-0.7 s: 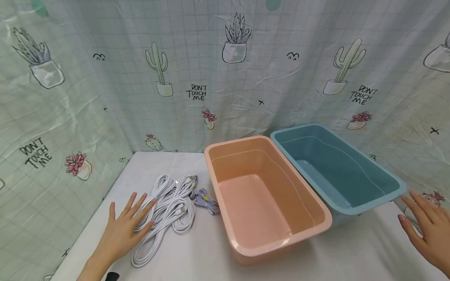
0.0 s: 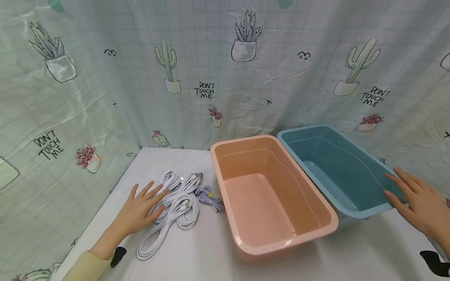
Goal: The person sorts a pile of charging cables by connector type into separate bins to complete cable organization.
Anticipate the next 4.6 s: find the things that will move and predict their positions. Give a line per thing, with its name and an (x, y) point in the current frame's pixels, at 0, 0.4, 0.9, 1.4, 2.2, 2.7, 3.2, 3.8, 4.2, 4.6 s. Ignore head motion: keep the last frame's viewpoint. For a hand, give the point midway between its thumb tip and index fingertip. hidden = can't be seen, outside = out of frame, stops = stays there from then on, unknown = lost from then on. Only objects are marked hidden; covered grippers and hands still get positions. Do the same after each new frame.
coiled white charging cable: (158, 198) (158, 198) (158, 198) (158, 198) (158, 196) (158, 195) (158, 190) (158, 185) (156, 173) (164, 162)
left hand: (164, 199) (160, 196) (154, 195) (156, 195) (160, 196) (157, 194) (162, 191) (161, 186) (161, 173) (167, 163)
right hand: (387, 181) (374, 176) (363, 172) (359, 171) unknown

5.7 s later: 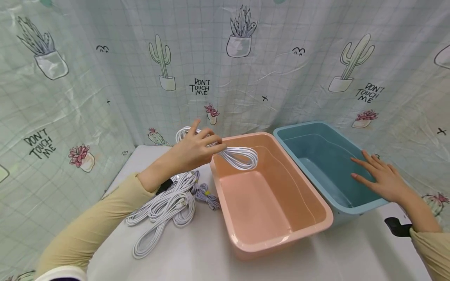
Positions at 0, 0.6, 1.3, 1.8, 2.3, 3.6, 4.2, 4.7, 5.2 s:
coiled white charging cable: (214, 146) (242, 162) (254, 173) (255, 179) (254, 183) (247, 203) stops
left hand: (217, 150) (242, 164) (254, 174) (254, 181) (252, 184) (241, 172) (214, 169) (202, 174) (194, 182)

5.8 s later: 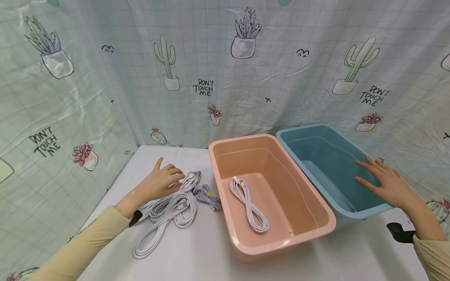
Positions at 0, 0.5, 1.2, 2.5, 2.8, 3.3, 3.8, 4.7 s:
coiled white charging cable: (162, 222) (162, 222) (162, 222) (162, 222) (160, 219) (160, 215) (160, 212) (156, 197)
left hand: (181, 182) (177, 191) (173, 210) (166, 219) (164, 220) (162, 218) (165, 215) (160, 195)

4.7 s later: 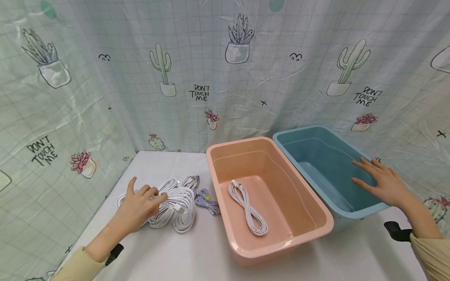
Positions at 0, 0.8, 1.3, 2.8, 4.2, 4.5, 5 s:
coiled white charging cable: (153, 201) (155, 179) (171, 171) (234, 166) (252, 185) (253, 186) (252, 192)
left hand: (157, 200) (159, 179) (174, 173) (233, 171) (250, 184) stops

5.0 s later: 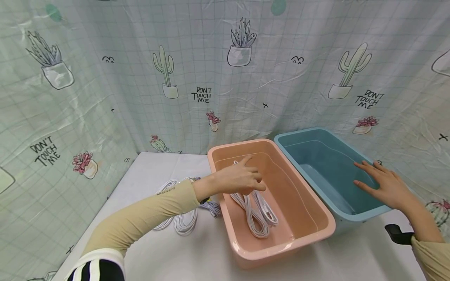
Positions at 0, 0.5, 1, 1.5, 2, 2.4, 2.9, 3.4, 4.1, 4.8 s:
coiled white charging cable: (254, 194) (253, 203) stops
left hand: (254, 186) (252, 188) (241, 183) (219, 175) (202, 182) (187, 186) (178, 191) (177, 199) (176, 203) (176, 204)

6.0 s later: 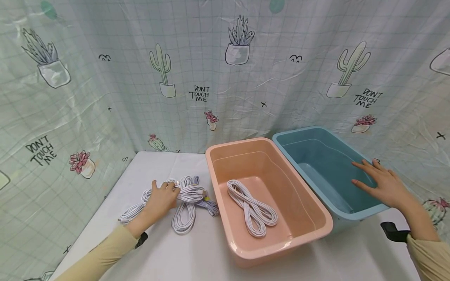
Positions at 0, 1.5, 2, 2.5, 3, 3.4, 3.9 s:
coiled white charging cable: (171, 195) (158, 164) (167, 155) (188, 146) (207, 150) (226, 155) (243, 166)
left hand: (173, 197) (156, 167) (164, 159) (184, 151) (204, 151) (224, 157) (239, 166)

